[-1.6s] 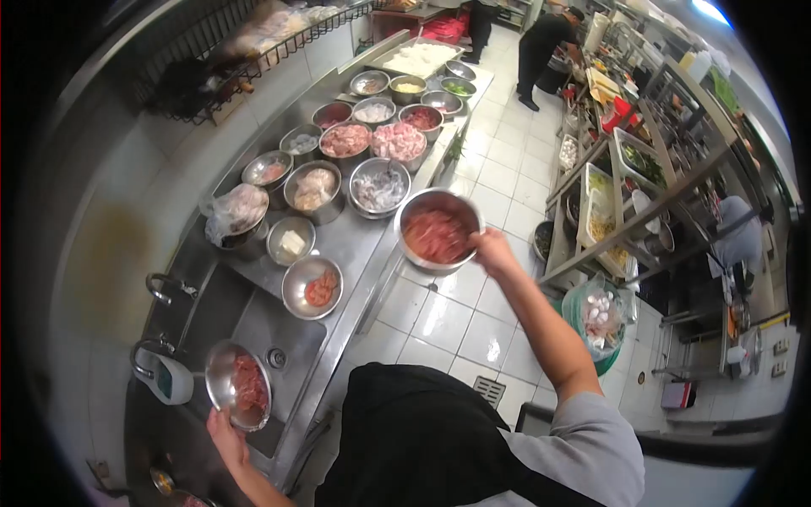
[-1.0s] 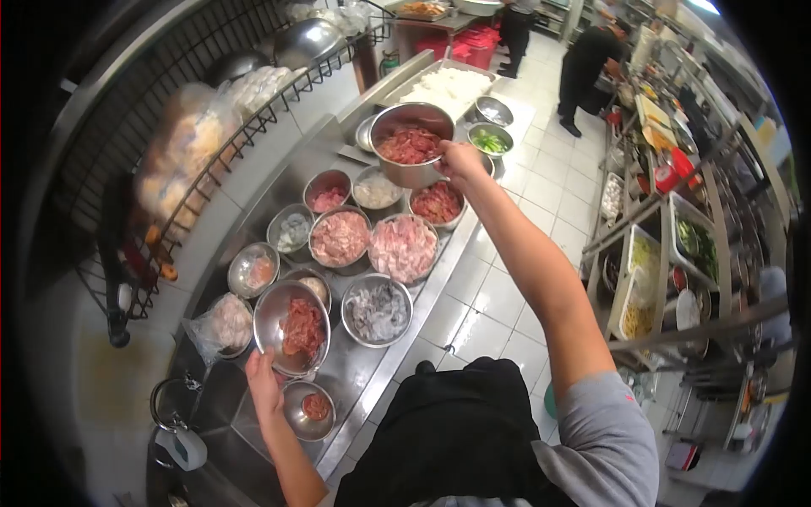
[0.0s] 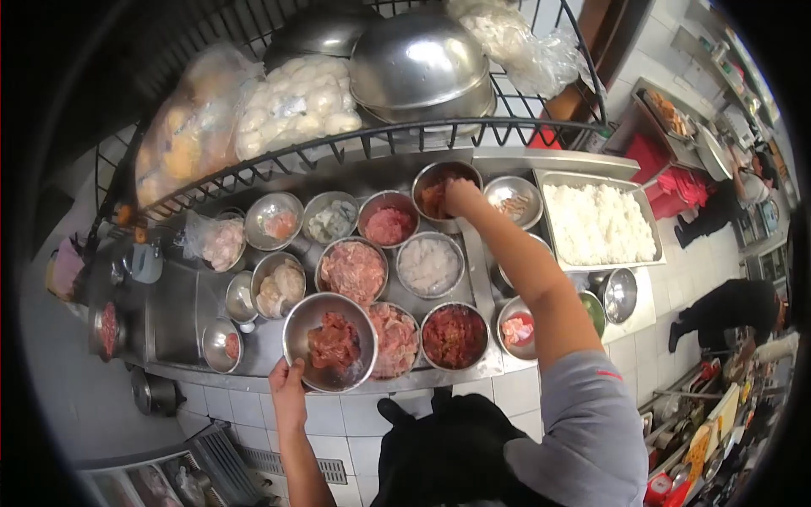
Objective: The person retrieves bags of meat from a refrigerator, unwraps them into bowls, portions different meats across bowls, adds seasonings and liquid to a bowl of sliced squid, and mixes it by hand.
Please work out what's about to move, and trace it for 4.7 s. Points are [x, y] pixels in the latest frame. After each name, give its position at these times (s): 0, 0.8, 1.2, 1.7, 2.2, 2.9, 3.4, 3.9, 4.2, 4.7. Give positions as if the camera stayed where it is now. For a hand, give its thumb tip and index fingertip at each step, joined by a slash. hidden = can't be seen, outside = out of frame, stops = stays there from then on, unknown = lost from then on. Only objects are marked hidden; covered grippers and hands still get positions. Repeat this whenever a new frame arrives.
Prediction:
shallow steel bowl of sliced red meat: [329, 342] [471, 239] [615, 386] [670, 484] [689, 486] [679, 502] [678, 502] [676, 503] [687, 499] [696, 408]
left hand: [299, 356]/[305, 353] [436, 235]/[441, 239] [613, 367]/[609, 371] [685, 464]/[679, 462] [703, 469]/[699, 469] [690, 494]/[690, 491] [693, 495]/[689, 487] [687, 497]/[687, 489] [697, 485]/[696, 482] [696, 392]/[692, 393]
right hand: [446, 194]/[452, 182] [497, 232]/[493, 214] [607, 393]/[619, 383] [679, 498]/[687, 487] [695, 496]/[698, 493] [683, 502]/[684, 503] [677, 505]/outside [675, 506]/outside [693, 503]/[693, 506] [701, 413]/[704, 410]

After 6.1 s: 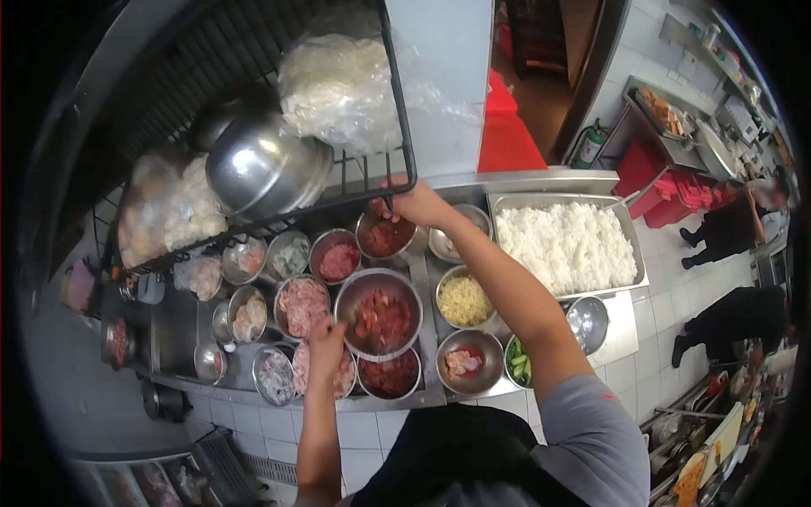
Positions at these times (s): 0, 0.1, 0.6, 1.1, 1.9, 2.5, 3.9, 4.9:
shallow steel bowl of sliced red meat: [378, 313] [383, 294] [379, 334] [370, 289] [369, 312] [578, 402] outside outside
left hand: [342, 323]/[344, 330] [347, 304]/[346, 313] [346, 342]/[348, 349] [337, 297]/[337, 308] [333, 320]/[334, 329] [574, 380]/[567, 383] outside outside
right hand: [378, 207]/[379, 205] [387, 233]/[381, 227] [375, 221]/[379, 221] [379, 200]/[377, 203] [382, 210]/[385, 210] [570, 424]/[576, 416] outside outside

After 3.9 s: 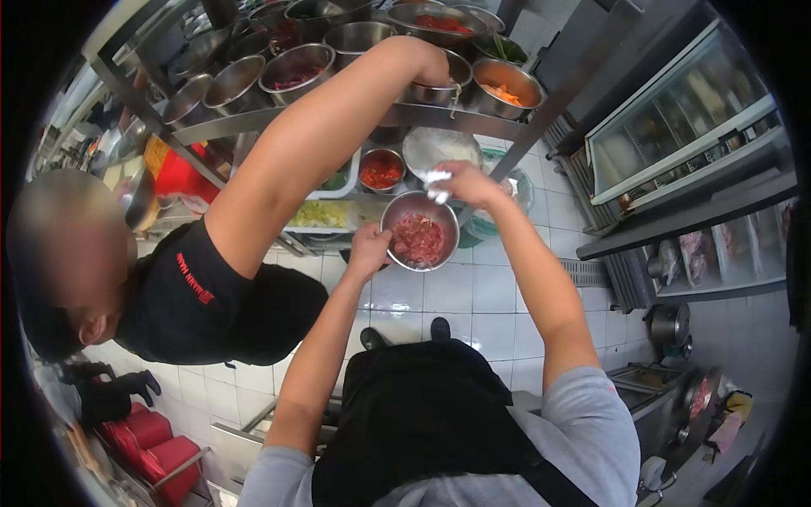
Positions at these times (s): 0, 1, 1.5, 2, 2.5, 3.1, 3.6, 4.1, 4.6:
shallow steel bowl of sliced red meat: [419, 231] [529, 250] [523, 248] [535, 255] [571, 245] [586, 244] [592, 240] [601, 253] [630, 288]
left hand: [389, 230]/[389, 237] [511, 248]/[512, 246] [507, 248]/[508, 246] [518, 250]/[519, 247] [560, 238]/[561, 237] [576, 233]/[577, 231] [582, 235]/[583, 234] [591, 245]/[592, 243] [627, 272]/[626, 274]
right hand: [434, 183]/[432, 172] [519, 260]/[515, 236] [527, 251]/[523, 228] [529, 254]/[523, 236] [584, 238]/[588, 221] [598, 240]/[599, 223] [596, 245]/[594, 234] [605, 263]/[608, 242] [655, 283]/[657, 277]

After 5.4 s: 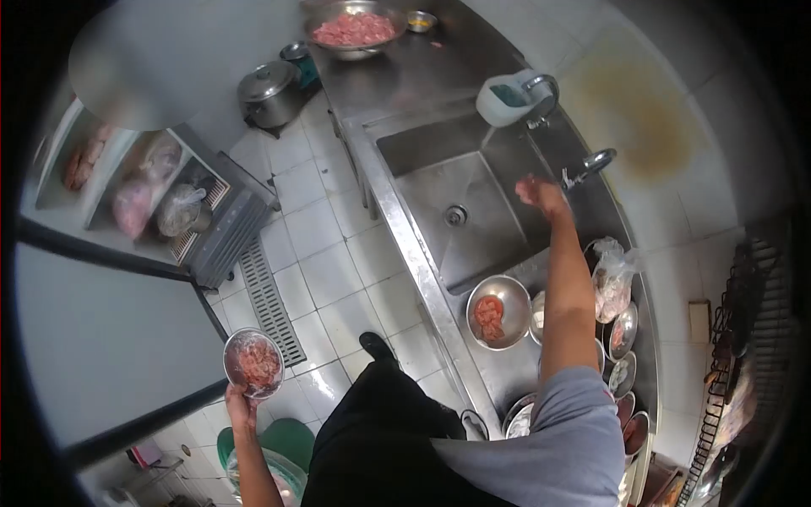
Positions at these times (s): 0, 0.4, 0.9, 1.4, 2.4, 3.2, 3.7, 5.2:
shallow steel bowl of sliced red meat: [253, 363] [243, 344] [210, 435] [185, 456] outside outside outside outside
grey refrigerator door: [120, 349] [120, 349] [120, 349] [69, 343] [122, 447] stops
left hand: [243, 382]/[243, 372] [232, 366]/[231, 355] [198, 437]/[195, 431] [163, 444]/[153, 432] outside outside outside outside
right hand: [537, 173]/[533, 169] [543, 164]/[541, 166] [541, 163]/[535, 163] [551, 185]/[551, 179] [302, 385]/[287, 376] [343, 489]/[335, 485] outside outside

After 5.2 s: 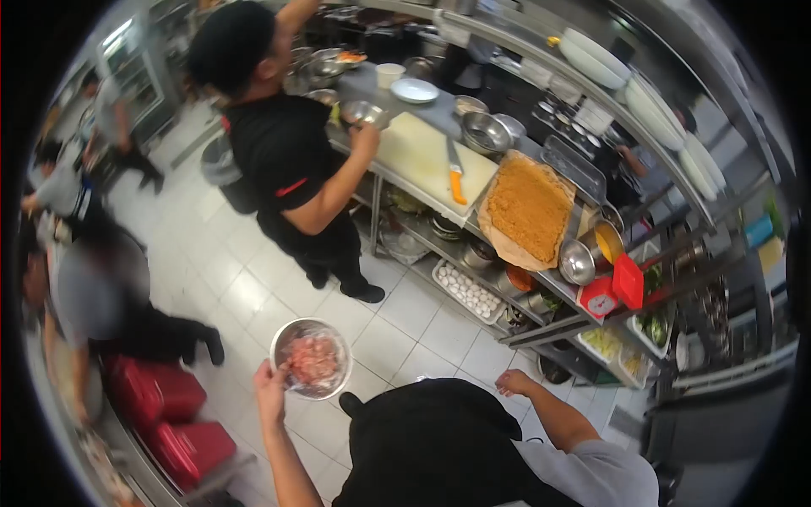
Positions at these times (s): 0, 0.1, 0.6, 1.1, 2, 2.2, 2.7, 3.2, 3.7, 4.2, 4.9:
shallow steel bowl of sliced red meat: [310, 359] [347, 316] [441, 119] [427, 116] hidden hidden hidden hidden hidden hidden hidden
steel mixing bowl for squid: [577, 262] [577, 262] [577, 262] [577, 262] [566, 300] [583, 371] [663, 418] [650, 468] outside outside outside
left hand: [286, 362]/[287, 364] [321, 311]/[322, 313] [432, 115]/[431, 118] [421, 110]/[421, 113] [561, 282]/[559, 282] [586, 346]/[582, 346] [663, 409]/[665, 408] [658, 459]/[655, 459] [658, 506]/[656, 506] outside outside
right hand: [496, 380]/[498, 382] [497, 393]/[497, 395] [495, 427]/[492, 428] [493, 425]/[492, 423] [599, 368]/[602, 363] [584, 363]/[594, 364] [623, 456]/[624, 458] outside outside outside outside

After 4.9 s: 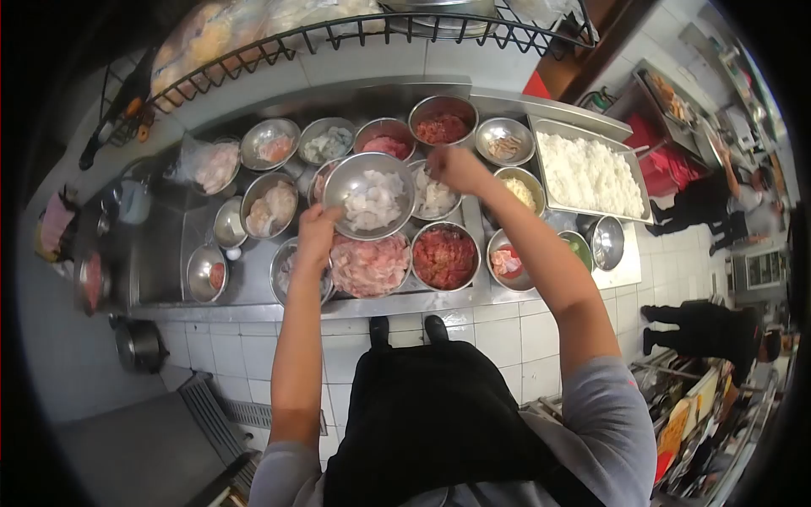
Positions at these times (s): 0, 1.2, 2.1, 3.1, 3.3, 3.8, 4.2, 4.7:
steel mixing bowl for squid: [369, 195] [467, 204] [664, 448] [644, 474] [642, 473] [681, 440] [615, 426] [529, 473]
handful of white sliced squid: [374, 202] [467, 219] [665, 456] [659, 469] [656, 470] [677, 446] [618, 448] [557, 497]
left hand: [342, 206]/[348, 204] [450, 202]/[457, 204] [683, 439]/[680, 434] [677, 461]/[674, 450] [671, 463]/[669, 453] [696, 431]/[692, 430] [643, 437]/[642, 433] [578, 489]/[582, 483]
right hand: [430, 169]/[431, 156] [481, 241]/[490, 206] [646, 488]/[646, 488] [597, 477]/[595, 477] [598, 481]/[595, 481] outside outside outside

